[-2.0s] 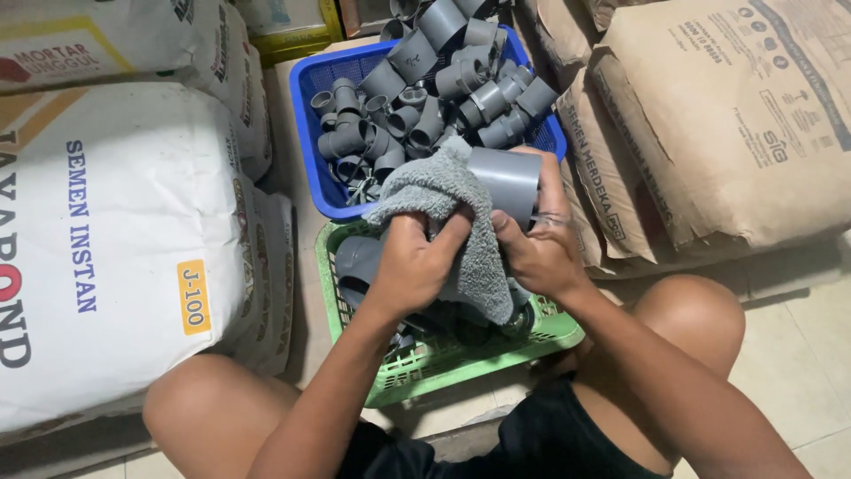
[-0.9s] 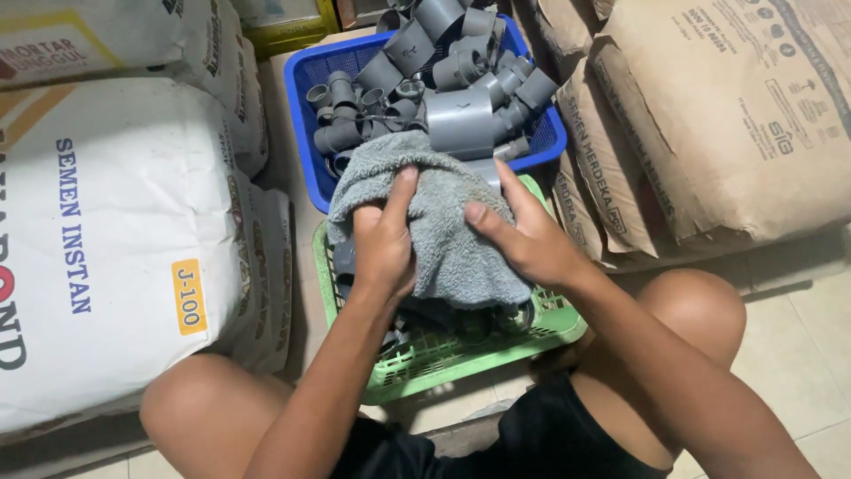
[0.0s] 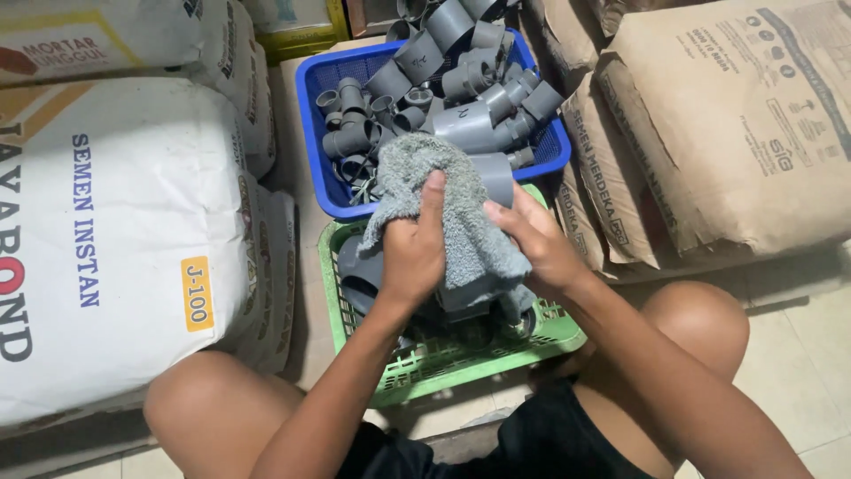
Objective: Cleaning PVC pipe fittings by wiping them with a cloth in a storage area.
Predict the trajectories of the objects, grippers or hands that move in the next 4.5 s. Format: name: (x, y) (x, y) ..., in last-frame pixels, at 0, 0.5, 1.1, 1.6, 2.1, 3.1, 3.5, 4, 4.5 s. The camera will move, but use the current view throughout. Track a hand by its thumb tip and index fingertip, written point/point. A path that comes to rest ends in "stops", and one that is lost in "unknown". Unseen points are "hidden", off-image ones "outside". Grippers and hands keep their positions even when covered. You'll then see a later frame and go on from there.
gray-green cleaning cloth: (449, 210) (431, 190) (466, 211) (454, 206) (474, 201) (413, 184) (382, 163) (432, 179) (454, 193)
tied bundle of gray PVC couplings: (476, 166) (538, 158) (553, 151) (535, 175) (589, 139) (475, 211) (452, 181) (493, 199) (518, 191)
left hand: (434, 173)/(461, 220) (526, 211)/(512, 223) (544, 253)/(493, 248) (436, 185)/(455, 188) (514, 262)/(474, 256) (455, 188)/(461, 190) (411, 156)/(415, 154) (457, 207)/(470, 186) (463, 193)/(420, 262)
right hand: (493, 210)/(473, 174) (547, 156)/(524, 147) (584, 148)/(555, 134) (592, 126)/(537, 132) (675, 105)/(600, 91) (507, 223)/(500, 150) (473, 283)/(475, 164) (509, 240)/(499, 182) (552, 156)/(535, 164)

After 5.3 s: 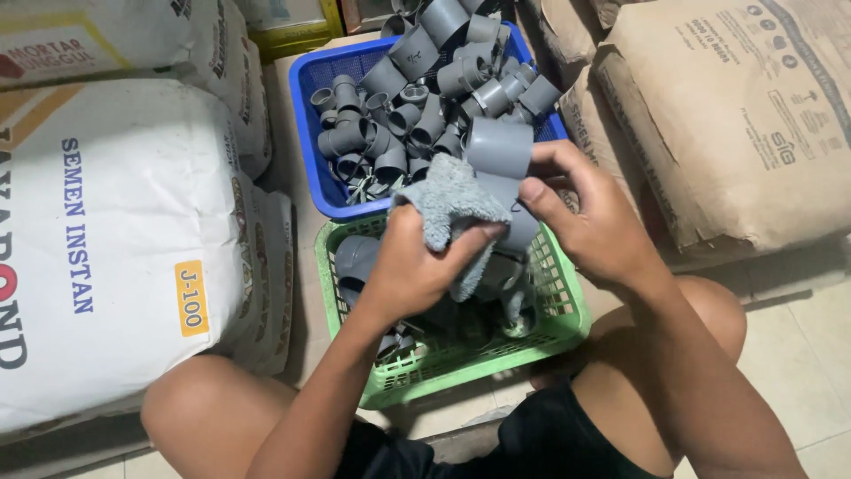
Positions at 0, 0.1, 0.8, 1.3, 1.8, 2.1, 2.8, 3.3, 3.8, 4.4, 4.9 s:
gray-green cleaning cloth: (452, 208) (437, 197) (444, 202) (426, 201) (481, 224) (430, 208) (441, 211) (472, 219) (443, 201) (492, 226) (431, 197)
tied bundle of gray PVC couplings: (503, 186) (503, 194) (503, 201) (525, 186) (530, 173) (479, 198) (547, 160) (496, 168) (478, 181) (535, 167) (467, 173)
left hand: (497, 234)/(485, 228) (481, 216)/(474, 209) (481, 246)/(477, 231) (429, 189)/(446, 188) (519, 250)/(502, 241) (472, 196)/(466, 211) (464, 219)/(467, 221) (515, 242)/(491, 240) (474, 217)/(486, 211) (536, 274)/(488, 273) (465, 200)/(474, 238)
right hand: (525, 186)/(518, 161) (518, 203)/(522, 163) (510, 246)/(535, 145) (566, 212)/(570, 131) (585, 147)/(538, 124) (496, 224)/(495, 162) (588, 141)/(558, 115) (524, 174)/(509, 141) (484, 225)/(507, 124) (558, 163)/(568, 114) (495, 214)/(504, 140)

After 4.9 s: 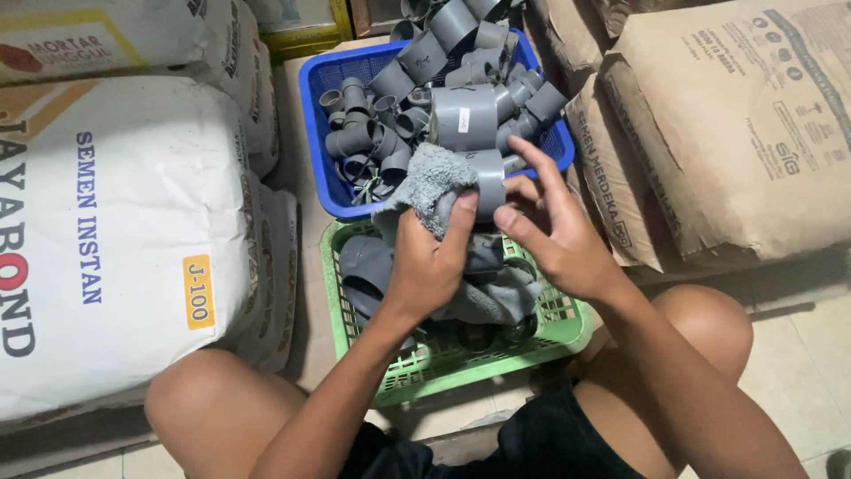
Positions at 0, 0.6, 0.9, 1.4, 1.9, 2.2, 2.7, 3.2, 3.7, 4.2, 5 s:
gray-green cleaning cloth: (436, 193) (439, 185) (498, 196) (475, 218) (412, 189) (423, 191) (485, 213) (453, 217) (401, 196) (402, 209) (414, 190)
tied bundle of gray PVC couplings: (472, 170) (492, 162) (552, 137) (535, 168) (473, 184) (489, 192) (565, 163) (512, 191) (475, 235) (516, 193) (494, 202)
left hand: (470, 197)/(478, 235) (498, 252)/(471, 258) (526, 261)/(500, 258) (546, 260)/(497, 275) (485, 202)/(469, 215) (482, 214)/(473, 203) (534, 255)/(508, 252) (515, 250)/(501, 242) (439, 193)/(449, 181) (428, 205)/(447, 202) (473, 194)/(473, 188)
right hand: (500, 212)/(510, 139) (487, 217)/(506, 151) (570, 139)/(555, 122) (566, 148)/(532, 147) (506, 209)/(510, 144) (485, 223)/(500, 137) (607, 135)/(576, 123) (541, 161)/(511, 137) (510, 263)/(475, 186) (515, 214)/(550, 168) (475, 236)/(539, 138)

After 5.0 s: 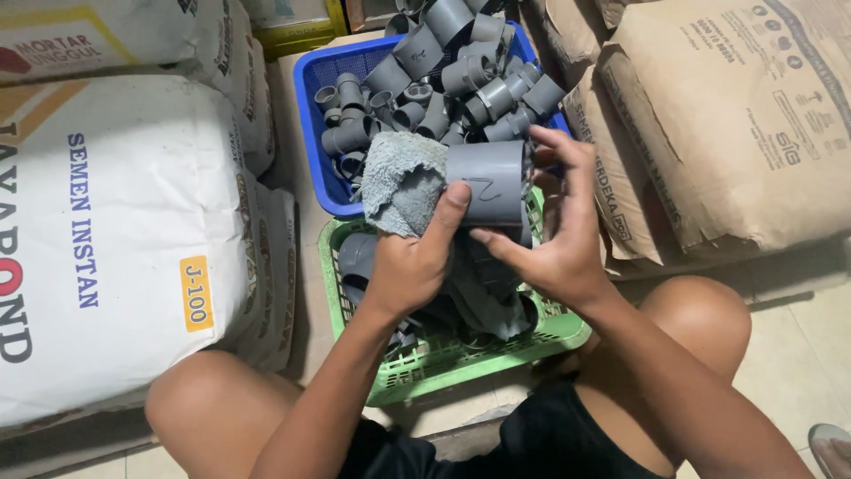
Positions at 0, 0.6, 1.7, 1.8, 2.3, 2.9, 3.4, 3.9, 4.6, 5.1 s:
gray-green cleaning cloth: (406, 186) (392, 186) (479, 214) (457, 203) (493, 225) (420, 179) (404, 165) (444, 188) (398, 160) (404, 157)
tied bundle of gray PVC couplings: (487, 197) (476, 201) (577, 169) (584, 162) (597, 157) (473, 246) (480, 232) (502, 212) (448, 250) (476, 238)
left hand: (464, 189)/(466, 183) (438, 192)/(447, 173) (527, 248)/(525, 231) (515, 238)/(511, 215) (537, 271)/(531, 252) (441, 187)/(463, 188) (399, 175)/(428, 168) (489, 238)/(487, 216) (425, 179)/(443, 181) (421, 180)/(429, 203)
right hand: (468, 231)/(532, 131) (474, 264)/(505, 133) (652, 165)/(592, 143) (669, 151)/(608, 111) (659, 119)/(606, 96) (506, 272)/(477, 191) (523, 211)/(543, 114) (525, 210)/(524, 119) (487, 280)/(445, 236) (509, 268)/(500, 170)

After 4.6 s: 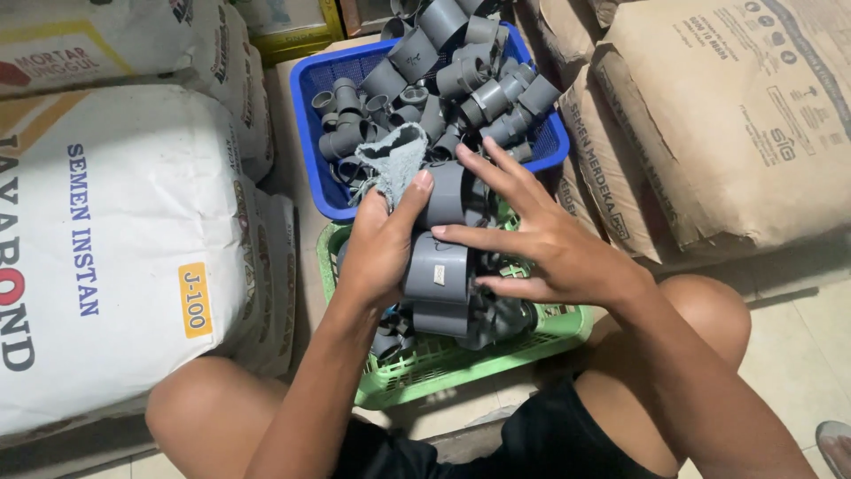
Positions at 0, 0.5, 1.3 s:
gray-green cleaning cloth: (395, 162) (400, 159) (426, 159)
tied bundle of gray PVC couplings: (445, 250) (472, 239) (485, 218)
left hand: (421, 181)/(440, 182) (418, 181)/(425, 204) (427, 210)/(438, 183)
right hand: (485, 280)/(441, 237) (506, 268)/(495, 171) (527, 223)/(493, 170)

